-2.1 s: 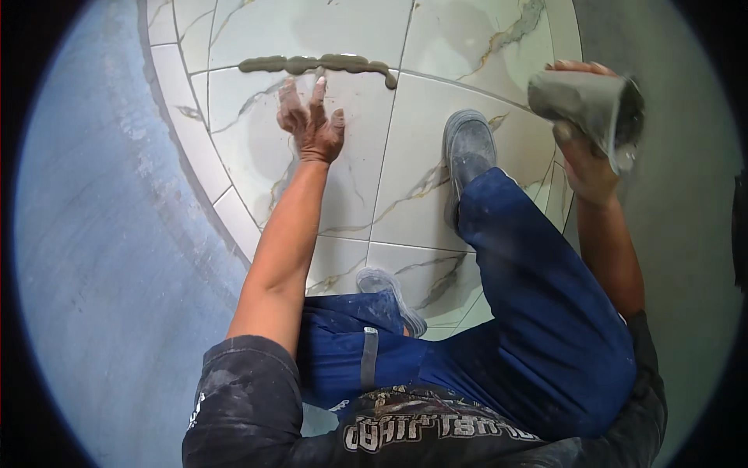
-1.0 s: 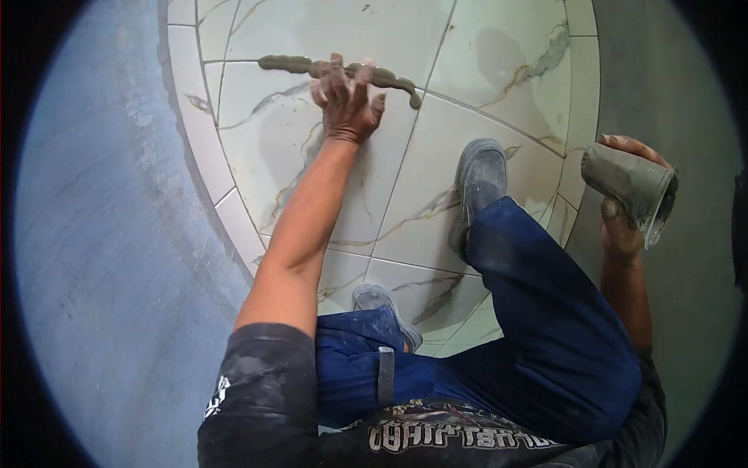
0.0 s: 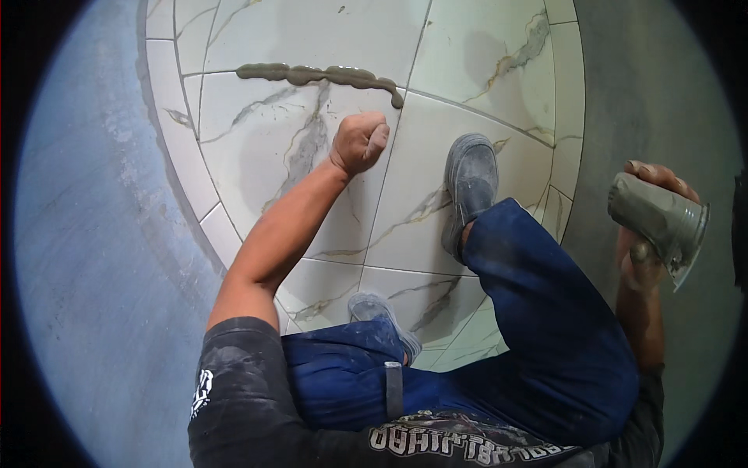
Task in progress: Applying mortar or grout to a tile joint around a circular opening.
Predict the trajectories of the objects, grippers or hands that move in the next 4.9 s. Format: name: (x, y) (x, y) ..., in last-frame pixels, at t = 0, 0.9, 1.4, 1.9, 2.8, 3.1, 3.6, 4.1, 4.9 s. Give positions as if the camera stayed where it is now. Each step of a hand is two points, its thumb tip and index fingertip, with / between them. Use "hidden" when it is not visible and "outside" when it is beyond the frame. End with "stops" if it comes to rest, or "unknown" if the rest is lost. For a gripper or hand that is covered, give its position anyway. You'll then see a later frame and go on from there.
mortar-coated plastic cup: (660, 219) (565, 168) (601, 192) (593, 214) (425, 145) (419, 142) (418, 140) (416, 136) (423, 106)
left hand: (383, 126)/(368, 136) (385, 117)/(373, 131) (366, 94)/(359, 113) (347, 85)/(345, 105) (345, 88)/(344, 103) (343, 85)/(345, 99) stops
right hand: (637, 257)/(673, 171) (529, 193)/(584, 108) (577, 200)/(622, 153) (561, 228)/(615, 177) (418, 161)/(430, 135) (421, 159)/(427, 133) (426, 158)/(428, 129) (426, 155)/(428, 126) (432, 126)/(438, 100)

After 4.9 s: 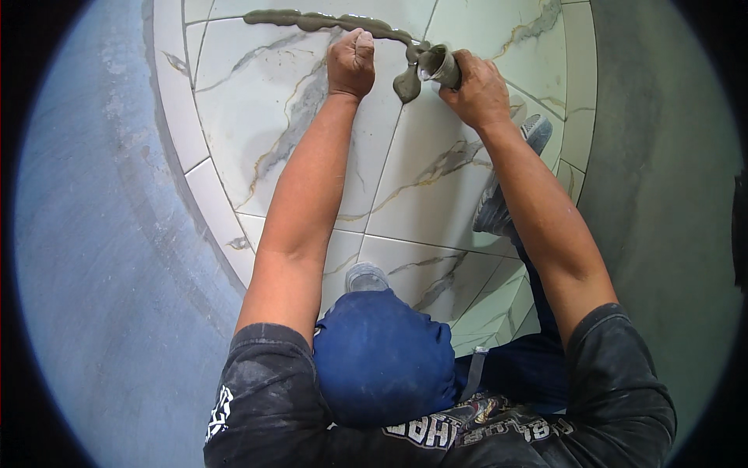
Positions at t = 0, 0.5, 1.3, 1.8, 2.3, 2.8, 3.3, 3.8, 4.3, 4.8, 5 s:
mortar-coated plastic cup: (439, 67) (423, 115) (448, 134) (477, 135) (496, 136) (511, 149) (519, 136) (525, 139) (523, 145) (515, 148) (518, 146)
left hand: (368, 31)/(365, 49) (369, 31)/(364, 48) (352, 45)/(347, 69) (367, 48)/(360, 68) (366, 42)/(357, 55) (396, 43)/(389, 63) (390, 29)/(383, 49) (330, 32)/(325, 54) (352, 57)/(344, 73) (374, 58)/(364, 73) (377, 62)/(366, 78)
right hand: (447, 87)/(455, 61) (433, 136)/(435, 105) (431, 153)/(448, 126) (449, 157)/(475, 131) (465, 127)/(495, 104) (478, 158)/(510, 136) (483, 138)/(517, 117) (492, 143)/(524, 120) (489, 149)/(523, 127) (486, 132)/(522, 110) (485, 148)/(520, 128)

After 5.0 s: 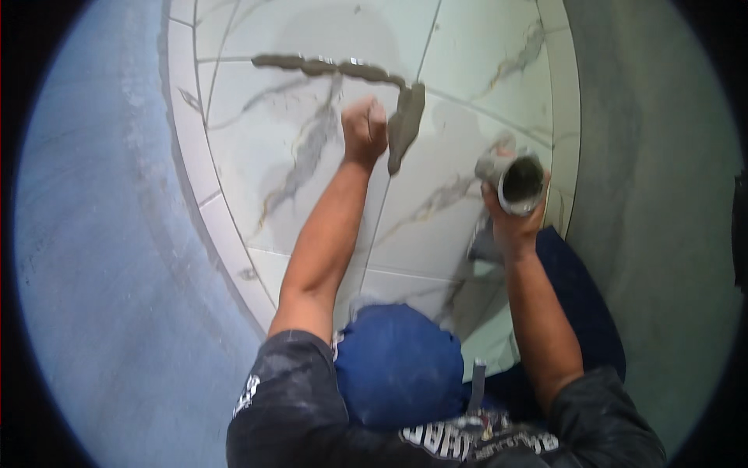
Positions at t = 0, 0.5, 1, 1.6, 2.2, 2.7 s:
mortar-coated plastic cup: (512, 180) (530, 181) (544, 190) (531, 185) (445, 87) (433, 81)
left hand: (380, 103)/(370, 118) (402, 66)/(398, 85) (393, 70)/(390, 92) (381, 82)/(375, 98) (312, 111)/(312, 128) (312, 109)/(314, 127)
right hand: (481, 183)/(513, 162) (497, 189)/(532, 167) (513, 191)/(549, 172) (499, 187)/(536, 164) (454, 104)/(455, 74) (451, 91)/(442, 65)

